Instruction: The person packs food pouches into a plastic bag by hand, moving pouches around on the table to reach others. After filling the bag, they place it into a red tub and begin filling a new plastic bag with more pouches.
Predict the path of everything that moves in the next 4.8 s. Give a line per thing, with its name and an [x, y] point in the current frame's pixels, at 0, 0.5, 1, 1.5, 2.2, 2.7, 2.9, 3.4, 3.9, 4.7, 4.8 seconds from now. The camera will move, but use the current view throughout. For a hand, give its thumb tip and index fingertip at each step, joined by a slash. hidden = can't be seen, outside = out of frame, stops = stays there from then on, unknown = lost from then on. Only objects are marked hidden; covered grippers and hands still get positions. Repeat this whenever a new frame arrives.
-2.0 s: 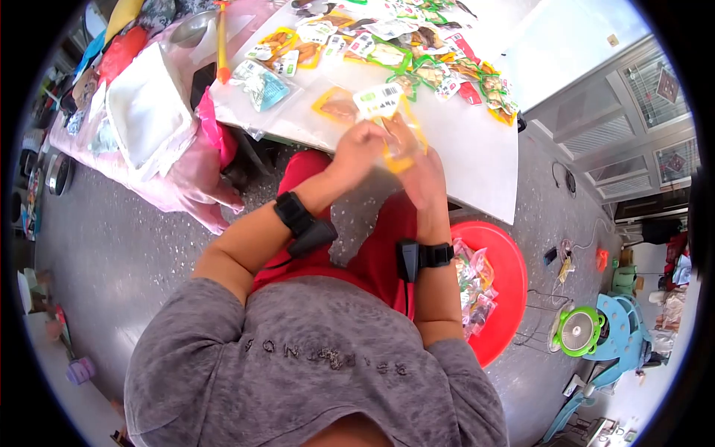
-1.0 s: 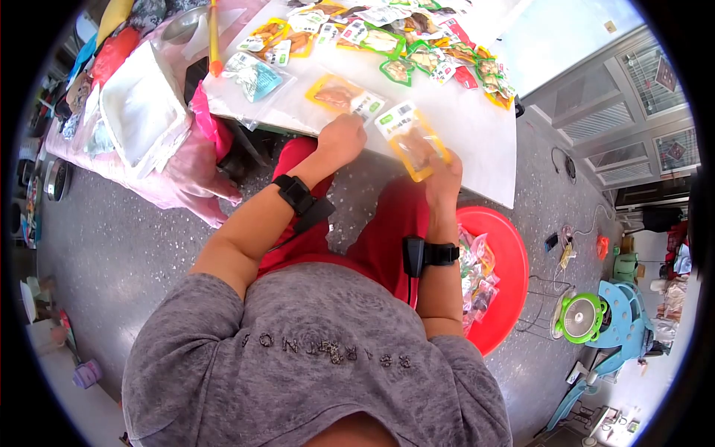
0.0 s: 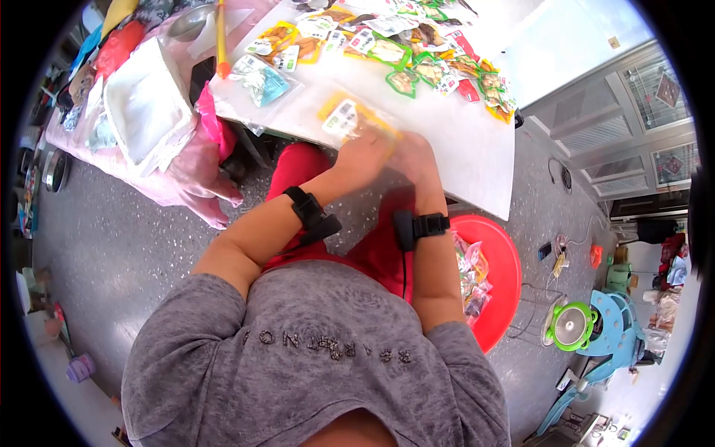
yellow food pouch with white label: [360, 125] [348, 118] [356, 123] [356, 123] [356, 123] [356, 123] [356, 123] [348, 117] [351, 126] stops
yellow pouch of pinkish meat: [337, 105] [358, 105] [368, 116] stops
large green food pouch: [381, 49] [381, 49] [384, 50] [391, 47] [407, 143] [425, 170] [422, 172] [456, 149] [459, 141] stops
left hand: [380, 155]/[382, 149] [380, 142]/[378, 138] [347, 50]/[353, 48] [377, 29]/[375, 28] [404, 188]/[414, 179] [376, 153]/[373, 149] [373, 147]/[370, 147] [378, 133]/[375, 132] [358, 63]/[360, 48] [366, 52]/[373, 46] [367, 52]/[372, 47]
right hand: [395, 141]/[395, 132] [416, 140]/[416, 135] [411, 146]/[413, 138] [413, 145]/[416, 136] [423, 154]/[421, 148] [442, 179]/[442, 170] [440, 179]/[439, 171] [464, 157]/[468, 150] [426, 149]/[433, 143] stops

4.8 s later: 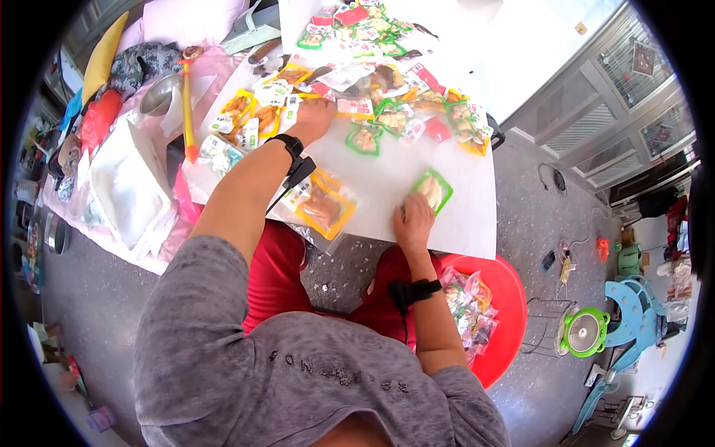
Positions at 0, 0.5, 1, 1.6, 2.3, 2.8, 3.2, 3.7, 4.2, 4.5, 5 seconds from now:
yellow food pouch with white label: [317, 203] [317, 203] [317, 203] [317, 203] [317, 203] [317, 203] [317, 203] [317, 203] [301, 208] stops
yellow pouch of brown meat: [324, 104] [322, 110] [343, 195] [343, 285] [355, 263] [397, 259] [377, 255] [364, 256] [338, 230] [314, 218] [310, 210]
left hand: [325, 114]/[329, 106] [321, 93]/[319, 92] [330, 163]/[339, 155] [364, 255]/[368, 242] [347, 232]/[352, 221] [353, 244]/[347, 220] [335, 234]/[333, 214] [327, 232]/[327, 226] [334, 239]/[334, 229] [328, 238]/[328, 226] [329, 245]/[331, 236]
right hand: [399, 209]/[406, 201] [401, 212]/[405, 202] [406, 211]/[400, 204] [373, 254]/[367, 249] [375, 265]/[368, 249] [412, 259]/[410, 248] [398, 252]/[395, 241] [388, 248]/[387, 237] [367, 223]/[363, 214] [346, 229]/[340, 227] [345, 217]/[344, 215]

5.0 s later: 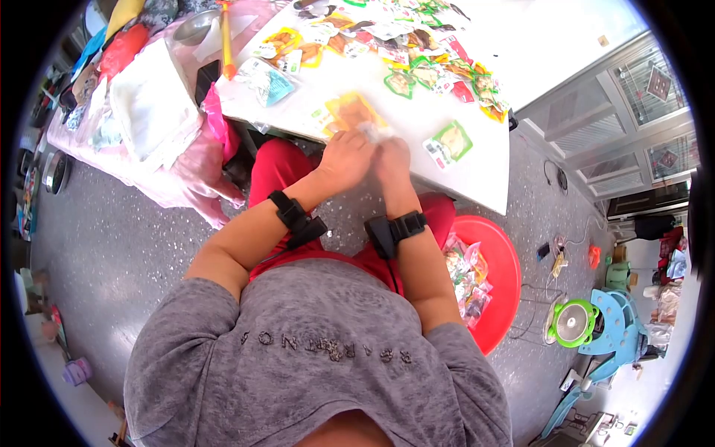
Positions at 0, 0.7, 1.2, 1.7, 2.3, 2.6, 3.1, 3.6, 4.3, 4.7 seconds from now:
clear plastic bag: [353, 120] [355, 114] [376, 102] [399, 141] [407, 171] [415, 209] [480, 289] [435, 313] [437, 305] [437, 305]
yellow food pouch with white label: [343, 120] [356, 113] [379, 111] [404, 152] [417, 184] [437, 221] [484, 288] [439, 316] [449, 309] hidden
yellow pouch of pinkish meat: hidden hidden [363, 106] [396, 146] [411, 169] [428, 208] [485, 288] [442, 317] hidden hidden
yellow pouch of brown meat: [357, 116] [356, 112] [381, 112] [399, 152] [401, 179] [418, 215] [480, 289] [437, 317] [449, 310] hidden
left hand: [365, 157]/[368, 148] [351, 138]/[358, 130] [360, 58]/[369, 56] [368, 114]/[373, 110] [403, 151]/[403, 149] [414, 187]/[415, 187] [355, 192]/[354, 191] [328, 200]/[326, 199] [328, 200]/[327, 200] [333, 197]/[333, 196]
right hand: [379, 142]/[378, 139] [397, 148]/[411, 127] [437, 95]/[437, 92] [436, 121]/[436, 119] [454, 198]/[457, 176] [461, 223]/[460, 220] [495, 294]/[493, 296] [453, 325]/[452, 327] [486, 339]/[487, 340] [485, 282]/[486, 282]

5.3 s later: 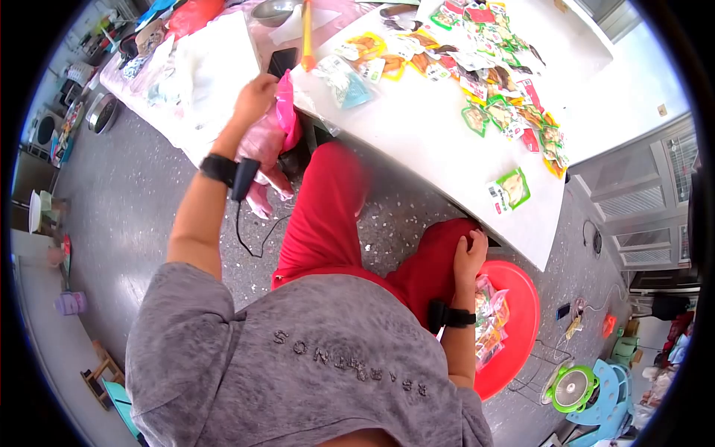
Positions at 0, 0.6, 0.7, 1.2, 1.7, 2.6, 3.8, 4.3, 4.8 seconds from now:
clear plastic bag: hidden hidden hidden [225, 88] [239, 98] [411, 181] [442, 169] [447, 159] [445, 155]
left hand: [275, 87]/[273, 82] [222, 95]/[220, 97] [217, 91]/[215, 93] [219, 102]/[217, 103] [241, 65]/[257, 64] [392, 144]/[403, 150] [449, 175]/[446, 171] [445, 175]/[452, 157] [450, 172]/[446, 169]
right hand: [465, 238]/[472, 232] [465, 236]/[471, 231] [464, 236]/[470, 231] [467, 239]/[472, 234] [468, 235]/[474, 229] [472, 192]/[472, 189] [461, 171]/[463, 165] [457, 171]/[460, 164] [491, 189]/[509, 182]

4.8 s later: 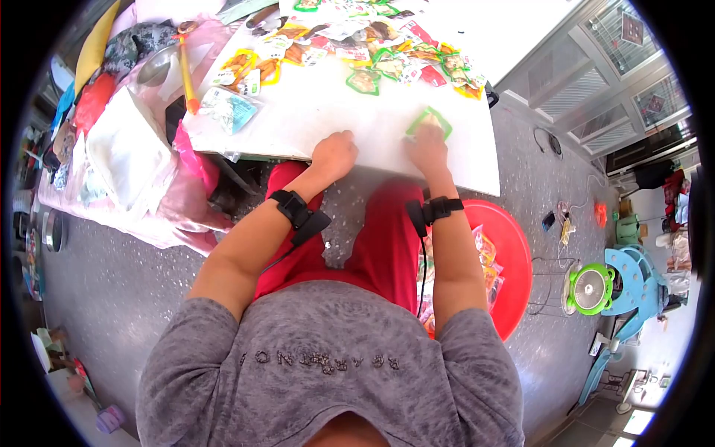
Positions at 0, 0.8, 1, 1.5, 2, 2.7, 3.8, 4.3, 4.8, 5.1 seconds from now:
large green food pouch: [428, 127] [403, 145] [422, 145] [405, 157] [400, 150] [358, 130] [352, 123] stops
yellow pouch of orange-brown meat: [244, 75] [244, 75] [244, 75] [244, 75] [244, 75] [244, 75] [249, 80] [286, 99] [285, 104] [273, 83]
left hand: [351, 144]/[347, 143] [354, 145]/[351, 143] [355, 145]/[352, 143] [362, 150]/[356, 149] [366, 152]/[363, 151] [373, 153]/[373, 149] [272, 95]/[265, 83] [292, 95]/[296, 78] [283, 103]/[291, 87] [284, 74]/[280, 63]
right hand: [405, 140]/[421, 126] [396, 167]/[394, 159] [434, 154]/[430, 144] [428, 166]/[424, 155] [414, 161]/[412, 149] [390, 141]/[392, 143] [398, 145]/[400, 136] stops

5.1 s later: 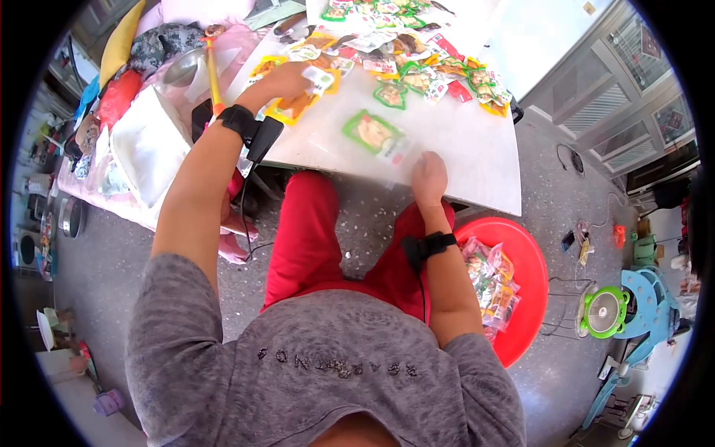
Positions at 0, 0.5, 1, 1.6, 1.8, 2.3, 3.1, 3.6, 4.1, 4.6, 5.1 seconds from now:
yellow pouch of orange-brown meat: [301, 94] [301, 107] [314, 126] stops
green pouch with white and red label: [422, 80] [422, 80] [422, 80] [422, 80] [422, 80] [422, 80] [422, 80] [423, 92] [403, 106] stops
dark food pouch with red label: hidden hidden [373, 64] [383, 61] [380, 70] [348, 102] stops
left hand: [312, 85]/[308, 73] [304, 86]/[300, 75] [348, 66]/[348, 51] [383, 67]/[380, 53] [381, 78]/[380, 68] [364, 82]/[360, 75] [385, 94]/[379, 84] [427, 97]/[427, 82] [395, 71]/[395, 61] [373, 82]/[370, 64] [334, 63]/[330, 50]

